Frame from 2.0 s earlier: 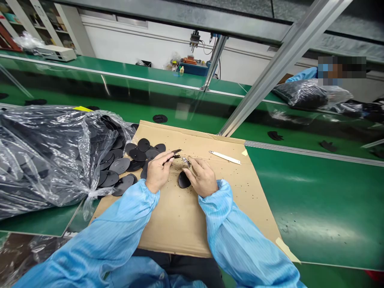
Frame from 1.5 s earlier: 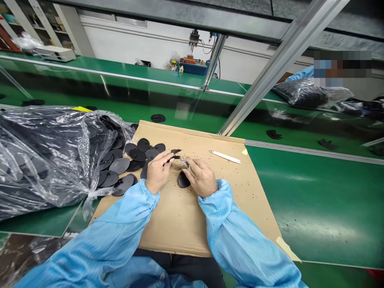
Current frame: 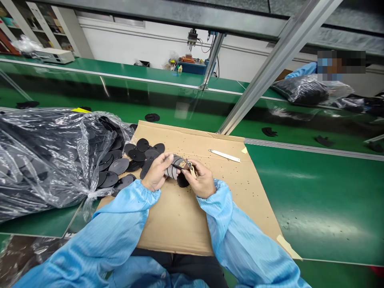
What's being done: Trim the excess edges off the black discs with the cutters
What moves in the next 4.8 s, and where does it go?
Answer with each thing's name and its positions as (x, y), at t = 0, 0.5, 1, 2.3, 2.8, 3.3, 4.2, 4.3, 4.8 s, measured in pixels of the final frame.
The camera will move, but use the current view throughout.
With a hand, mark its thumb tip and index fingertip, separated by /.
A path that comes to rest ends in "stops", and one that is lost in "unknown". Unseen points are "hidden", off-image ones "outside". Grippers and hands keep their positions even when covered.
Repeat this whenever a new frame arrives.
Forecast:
cutters with pale yellow handles: (191, 168) (183, 165) (181, 167) (198, 161) stops
bunch of curved black pieces: (176, 166) (172, 159) (174, 159) (172, 154) (171, 160) (174, 163) (177, 167) stops
black oval disc: (182, 181) (182, 181) (182, 181) (182, 181) (183, 178) (200, 157) (184, 166) stops
left hand: (176, 158)/(175, 155) (172, 162)/(177, 154) (172, 164)/(178, 154) (174, 161)/(172, 155) (173, 161)/(166, 159) unknown
right hand: (185, 170)/(185, 161) (184, 169)/(183, 160) (188, 171)/(182, 162) (191, 162)/(195, 153) (180, 181)/(176, 166) (203, 156)/(203, 157) (189, 164)/(191, 165) stops

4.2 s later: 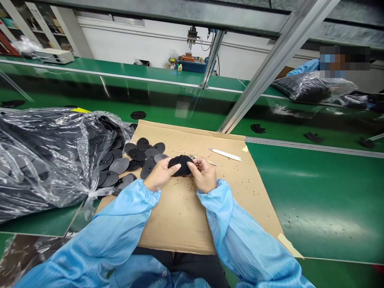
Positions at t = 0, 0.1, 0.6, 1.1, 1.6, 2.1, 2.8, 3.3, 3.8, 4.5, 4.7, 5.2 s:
bunch of curved black pieces: (178, 166) (178, 166) (178, 167) (181, 174) (178, 162) (179, 163) (180, 166) (181, 169) (183, 170) (179, 166) (177, 165) (190, 108)
black oval disc: (184, 165) (184, 165) (182, 166) (181, 172) (178, 162) (179, 163) (180, 166) (181, 169) (183, 170) (179, 166) (178, 165) (190, 108)
left hand: (182, 165)/(183, 159) (182, 165)/(182, 159) (183, 167)/(183, 162) (185, 174)/(184, 169) (180, 161)/(179, 156) (181, 163)/(180, 156) (182, 165)/(184, 163) (175, 169)/(174, 169) (175, 172)/(177, 172) (181, 165)/(178, 155) (181, 164)/(176, 152) (178, 162)/(176, 155)
right hand: (189, 163)/(191, 164) (189, 163)/(191, 164) (187, 163)/(190, 165) (185, 170)/(193, 181) (185, 170)/(185, 166) (181, 174)/(181, 164) (186, 170)/(181, 165) (187, 166)/(179, 165) (188, 167)/(183, 164) (184, 167)/(182, 167) (187, 164)/(186, 164) (193, 111)/(196, 105)

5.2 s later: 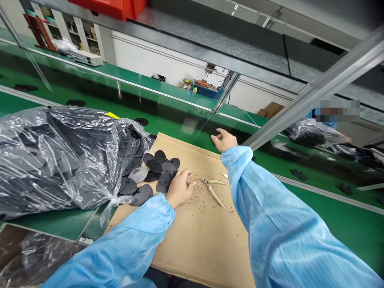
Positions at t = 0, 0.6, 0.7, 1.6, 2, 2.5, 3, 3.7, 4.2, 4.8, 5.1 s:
cutters with pale yellow handles: (211, 187) (211, 187) (211, 187) (211, 187) (211, 187) (208, 184) (211, 190) (213, 192) (214, 193) (220, 197) (211, 210)
bunch of curved black pieces: (219, 137) (211, 145) stops
black oval disc: (219, 137) (211, 145) stops
bunch of curved black pieces: (290, 174) (290, 174) (290, 174) (282, 181) (275, 189) (202, 188) (202, 189) (203, 190) (200, 189) (209, 189) (205, 184)
left hand: (195, 182)/(194, 174) (196, 185)/(195, 183) (196, 185)/(195, 183) (197, 188)/(199, 189) (202, 184)/(197, 177) (199, 179)/(191, 175) (200, 183)/(193, 175) (201, 185)/(195, 175) (199, 184)/(195, 174) (202, 190)/(197, 175) (196, 177)/(190, 171)
right hand: (213, 136)/(216, 131) (248, 165)/(247, 165) (250, 165)/(250, 165) unknown

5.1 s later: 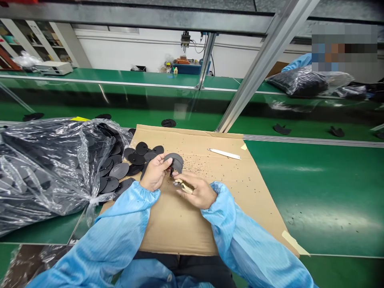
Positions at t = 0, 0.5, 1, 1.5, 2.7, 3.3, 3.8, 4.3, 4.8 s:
cutters with pale yellow handles: (184, 186) (187, 178) (182, 180) (181, 181) (190, 166) (198, 165) stops
bunch of curved black pieces: (174, 163) (164, 166) (165, 175) (166, 174) (156, 173) (173, 185) (169, 161) (170, 164) (173, 166)
black oval disc: hidden hidden hidden hidden hidden hidden (194, 159) (180, 165) (177, 165)
left hand: (173, 159)/(170, 155) (168, 155)/(169, 155) (173, 161)/(175, 162) (175, 162)/(176, 164) (167, 156)/(167, 169) (172, 173)/(171, 174) (172, 157)/(172, 157) (177, 162)/(177, 158) (180, 167)/(178, 160)
right hand: (179, 189)/(174, 179) (182, 181)/(179, 173) (180, 183)/(176, 175) (182, 183)/(177, 180) (184, 168)/(182, 161) (171, 161)/(168, 158) (195, 160)/(193, 157) (185, 165)/(185, 159) (183, 165)/(184, 162)

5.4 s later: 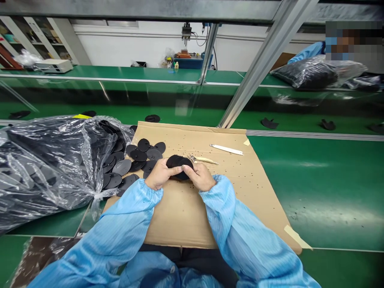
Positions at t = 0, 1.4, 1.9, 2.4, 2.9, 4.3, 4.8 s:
bunch of curved black pieces: (179, 168) (174, 160) (180, 166) (181, 163) (200, 122) hidden hidden
black oval disc: (180, 167) (174, 160) (180, 166) (181, 163) (200, 122) hidden hidden
left hand: (184, 168)/(183, 163) (181, 162)/(172, 156) (175, 166)/(177, 166) (181, 160)/(178, 155) (184, 163)/(181, 157) (189, 169)/(189, 164) unknown
right hand: (183, 165)/(188, 177) (186, 161)/(181, 158) (189, 165)/(182, 160) (184, 162)/(183, 164) (201, 121)/(200, 120) unknown

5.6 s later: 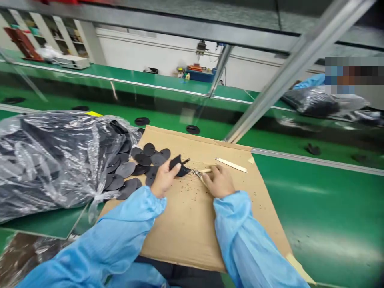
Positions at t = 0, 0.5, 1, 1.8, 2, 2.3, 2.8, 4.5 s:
cutters with pale yellow handles: (201, 174) (208, 165) (199, 173) (199, 174) (202, 172) (197, 176) (190, 181) (199, 174)
bunch of curved black pieces: (179, 166) (174, 167) (175, 168) (175, 166) (176, 164) (176, 163) (173, 172) (195, 169)
right hand: (204, 172)/(211, 165) (206, 169)/(205, 159) (194, 177)/(196, 166) (197, 176)/(194, 170) (198, 174)/(197, 167) (193, 179)/(192, 171) (187, 184)/(186, 174) (167, 173)/(161, 171)

